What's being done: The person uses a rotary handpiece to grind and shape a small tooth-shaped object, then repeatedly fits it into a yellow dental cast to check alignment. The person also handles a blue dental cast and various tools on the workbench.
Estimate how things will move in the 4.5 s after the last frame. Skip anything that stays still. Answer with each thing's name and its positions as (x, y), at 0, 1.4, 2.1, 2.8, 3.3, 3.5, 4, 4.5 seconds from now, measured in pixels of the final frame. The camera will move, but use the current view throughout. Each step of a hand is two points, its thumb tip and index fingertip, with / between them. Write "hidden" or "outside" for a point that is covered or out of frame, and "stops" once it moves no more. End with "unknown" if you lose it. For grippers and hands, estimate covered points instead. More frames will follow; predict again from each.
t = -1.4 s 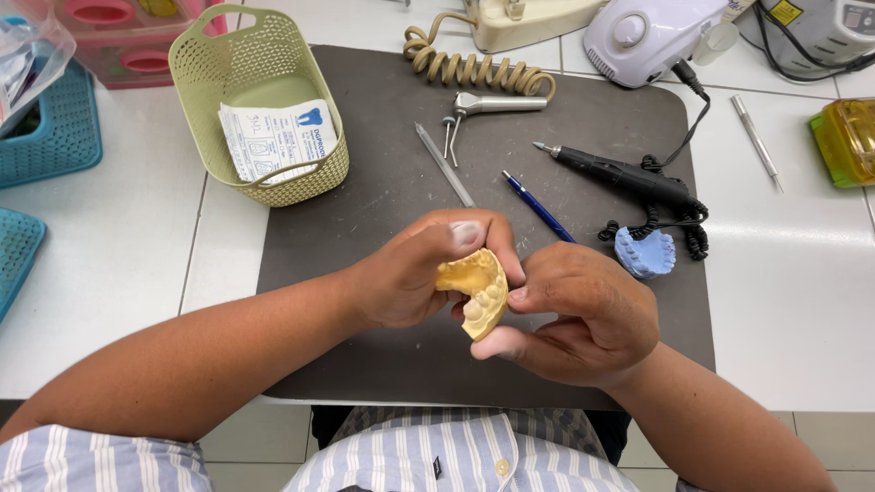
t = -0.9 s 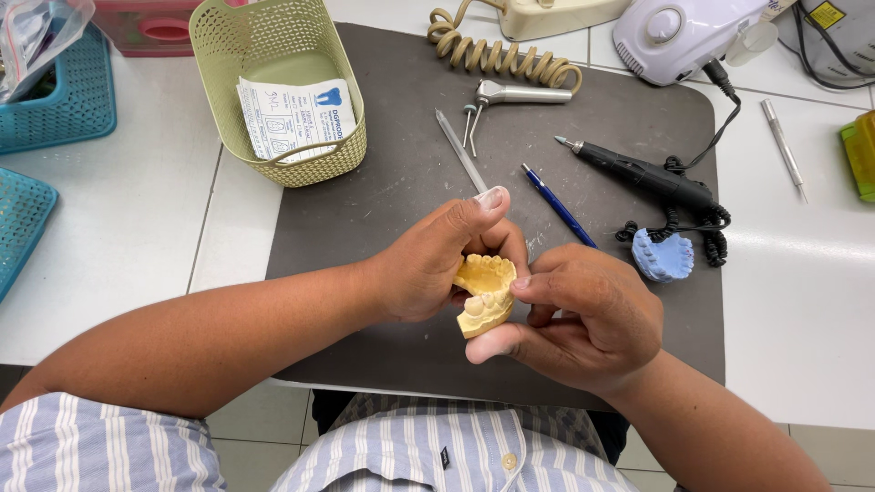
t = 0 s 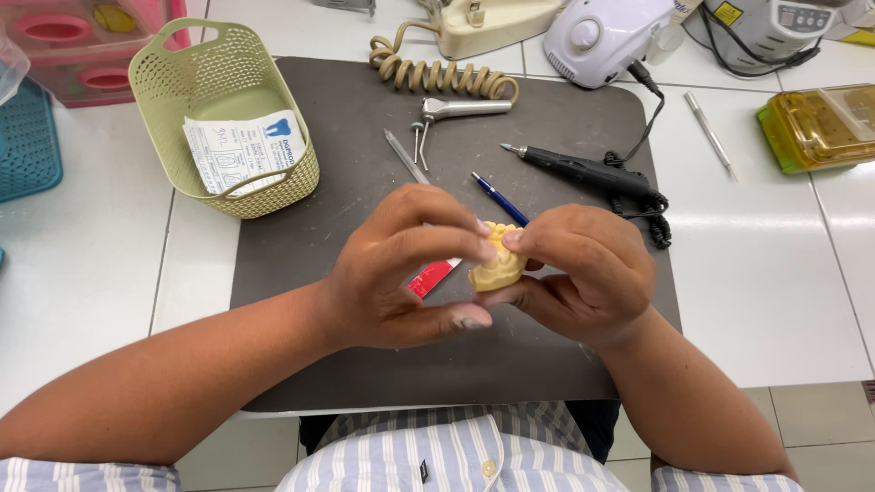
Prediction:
yellow dental cast: (498, 262) (506, 268) (514, 274) (508, 265) (507, 266) (499, 277) (494, 294) (498, 289)
left hand: (490, 328)/(481, 245) (498, 328)/(472, 305) (502, 339)/(481, 331) (499, 324)/(483, 305) (494, 323)/(470, 300) (498, 343)/(478, 293) (493, 351)/(479, 291) (490, 333)/(482, 291)
right hand: (478, 294)/(512, 240) (495, 295)/(520, 279) (507, 312)/(518, 303) (503, 312)/(510, 302) (488, 300)/(515, 293) (479, 318)/(514, 282) (480, 342)/(515, 281) (480, 347)/(521, 289)

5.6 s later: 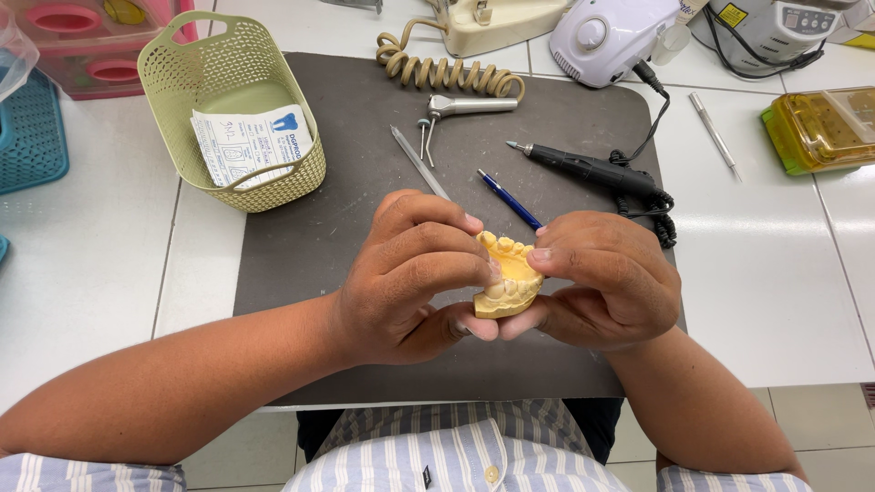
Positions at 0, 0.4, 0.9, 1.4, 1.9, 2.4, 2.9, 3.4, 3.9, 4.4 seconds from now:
yellow dental cast: (509, 276) (509, 273) (521, 264) (517, 232) (501, 241) (509, 262) (511, 263) (510, 264) (512, 271) (510, 285)
left hand: (499, 338)/(490, 282) (499, 334)/(493, 282) (491, 332)/(456, 207) (478, 262)/(458, 228) (507, 297)/(487, 266) (520, 309)/(487, 259) (520, 317)/(491, 261) (520, 320)/(491, 263) (516, 331)/(490, 268) (516, 326)/(480, 241)
right hand: (500, 332)/(535, 257) (497, 328)/(542, 259) (522, 318)/(560, 252) (522, 241)/(535, 182) (525, 224)/(456, 214) (505, 231)/(448, 256) (504, 236)/(442, 262) (501, 237)/(441, 265) (505, 242)/(446, 262) (531, 258)/(473, 257)

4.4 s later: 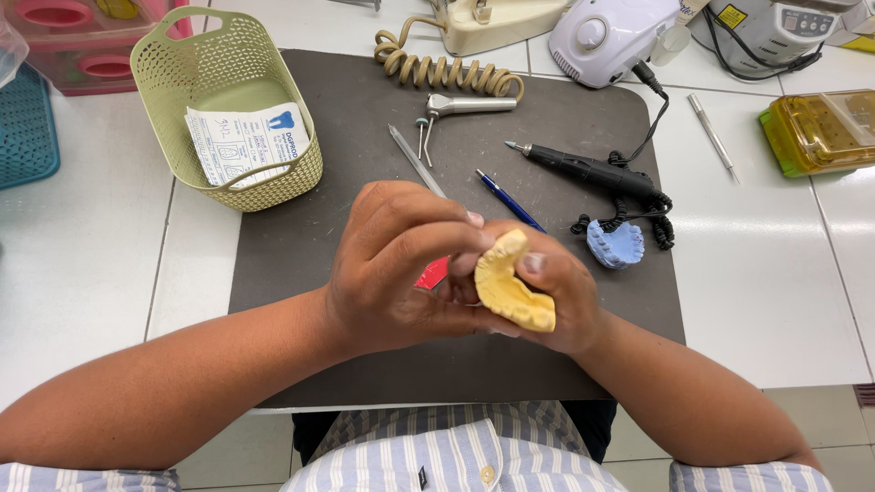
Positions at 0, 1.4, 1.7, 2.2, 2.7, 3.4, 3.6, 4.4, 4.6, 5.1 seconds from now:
yellow dental cast: (509, 287) (515, 290) (516, 293) (503, 300) (490, 288) (472, 286) (447, 264) (429, 238) (433, 241) (450, 242)
left hand: (514, 328)/(479, 243) (510, 318)/(506, 270) (509, 324)/(514, 274) (499, 367)/(515, 228) (492, 328)/(511, 256) (458, 309)/(495, 294) (444, 285)/(462, 268) (424, 236)/(448, 227) (431, 238)/(453, 233) (449, 244)/(469, 236)
right hand: (529, 259)/(471, 258) (528, 287)/(495, 241) (533, 290)/(499, 242) (479, 311)/(485, 274) (475, 294)/(508, 259) (665, 366)/(730, 411) (692, 312)/(759, 367) outside/(742, 468) outside/(736, 469) (698, 485)/(715, 443)

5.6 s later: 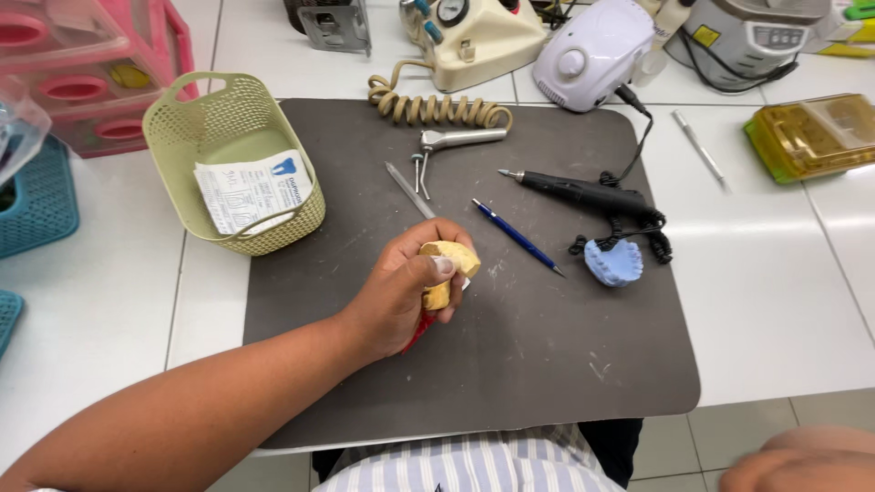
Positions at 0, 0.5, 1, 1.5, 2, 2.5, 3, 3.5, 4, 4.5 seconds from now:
yellow dental cast: (448, 268) (448, 256) (466, 284) (465, 296) (466, 275) (450, 278) (450, 277) (444, 283) (451, 285) (460, 260)
left hand: (447, 265)/(466, 256) (456, 239)/(460, 232) (485, 313)/(488, 263) (477, 316)/(487, 264) (429, 246)/(495, 235) (380, 210)/(494, 272) (392, 209)/(493, 269) (392, 219)/(484, 268) (415, 237)/(484, 264) (467, 260)/(485, 236)
right hand: outside/(772, 463) (782, 374)/(813, 339) (496, 287)/(499, 253) (499, 289)/(500, 258) (512, 283)/(517, 250) (499, 303)/(510, 279) (496, 306)/(506, 283) (486, 314)/(498, 290) (497, 294)/(502, 269) (539, 199)/(534, 158)

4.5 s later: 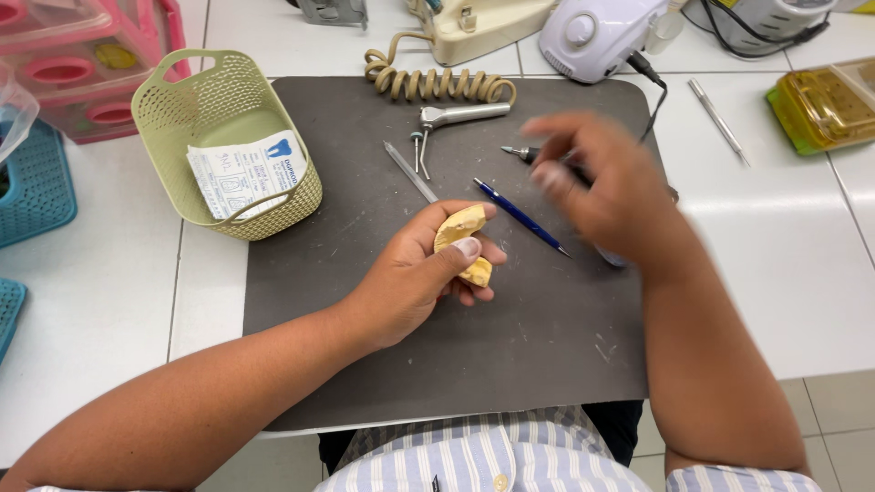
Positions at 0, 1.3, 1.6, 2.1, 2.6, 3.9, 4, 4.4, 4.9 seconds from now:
yellow dental cast: (463, 242) (463, 266) (459, 261) (461, 267) stops
black rotary handpiece: (581, 168) (756, 228) (605, 330) (557, 340) (540, 347) (529, 350) (523, 352) (532, 348) (527, 353)
left hand: (470, 242)/(489, 217) (483, 265)/(495, 248) (475, 257)/(484, 242) (476, 263)/(486, 256) (479, 270)/(486, 253) (477, 283)/(476, 253) stops
right hand: (544, 177)/(540, 134) (689, 263)/(734, 219) (544, 318)/(581, 264) (523, 334)/(540, 279) (508, 340)/(530, 300) (498, 346)/(518, 305) (497, 348)/(521, 312) (499, 349)/(519, 307) (503, 348)/(525, 312)

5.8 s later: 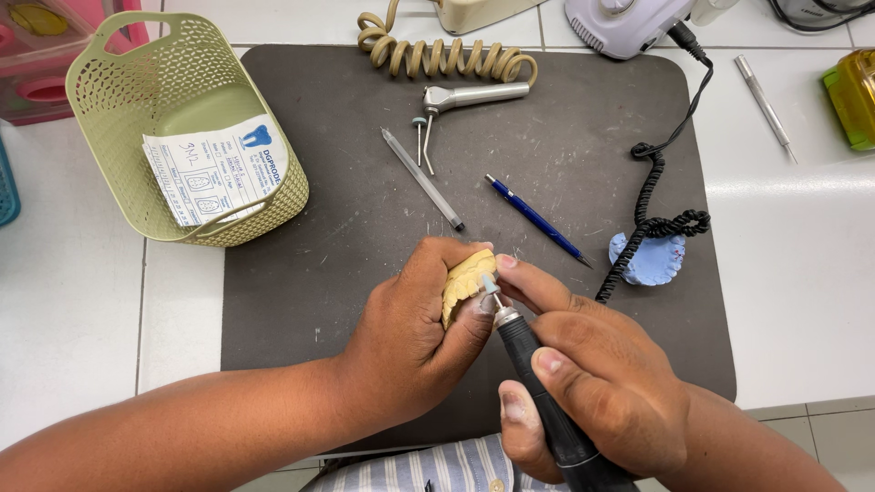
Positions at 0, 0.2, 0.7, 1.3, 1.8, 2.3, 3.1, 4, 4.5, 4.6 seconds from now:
yellow dental cast: (466, 280) (467, 281) (468, 284) (471, 285) (472, 285) (474, 285) (472, 293) stops
left hand: (486, 299)/(483, 263) (488, 298)/(485, 262) (490, 300)/(485, 267) (493, 299)/(490, 269) (496, 302)/(489, 266) (499, 310)/(485, 256) stops
right hand: (515, 383)/(546, 351) (518, 385)/(545, 351) (517, 380)/(544, 360) (513, 383)/(540, 371) (513, 384)/(544, 370) (523, 383)/(564, 379) (517, 395)/(565, 380) (516, 408)/(561, 393) (506, 407)/(555, 405) (513, 404)/(558, 399)

